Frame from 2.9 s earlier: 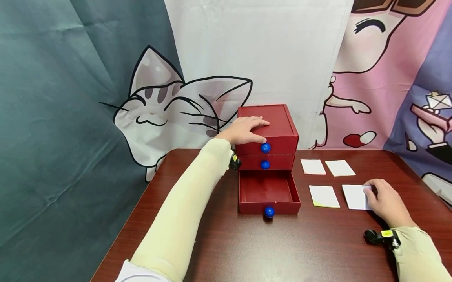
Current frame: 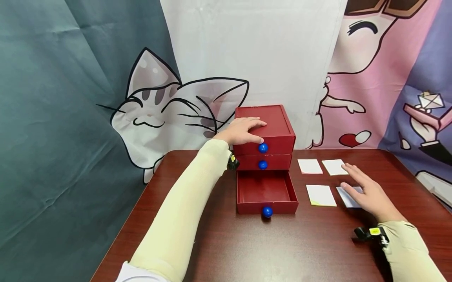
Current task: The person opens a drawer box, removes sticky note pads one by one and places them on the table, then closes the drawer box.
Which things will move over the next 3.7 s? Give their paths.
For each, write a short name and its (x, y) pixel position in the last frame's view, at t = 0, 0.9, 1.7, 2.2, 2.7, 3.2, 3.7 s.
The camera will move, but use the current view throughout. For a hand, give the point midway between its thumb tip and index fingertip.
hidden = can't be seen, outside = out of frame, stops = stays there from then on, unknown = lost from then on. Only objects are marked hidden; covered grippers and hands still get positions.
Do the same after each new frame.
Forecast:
red drawer with blue knob: (266, 197) (266, 197) (264, 190) (264, 186) (263, 182) (263, 179) (263, 177)
right hand: (343, 177) (289, 188) (283, 180) (280, 174) (279, 172) (280, 169) (280, 168)

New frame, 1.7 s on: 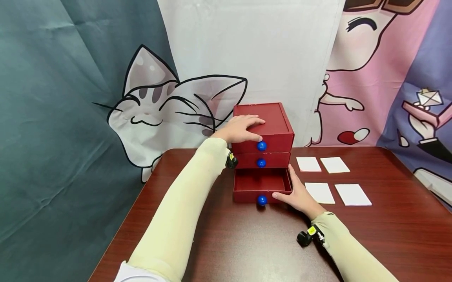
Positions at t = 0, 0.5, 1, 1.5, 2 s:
red drawer with blue knob: (262, 189) (262, 184) (261, 181) (262, 177) (261, 176)
right hand: (282, 179) (279, 172) (277, 170) (278, 167) (278, 166)

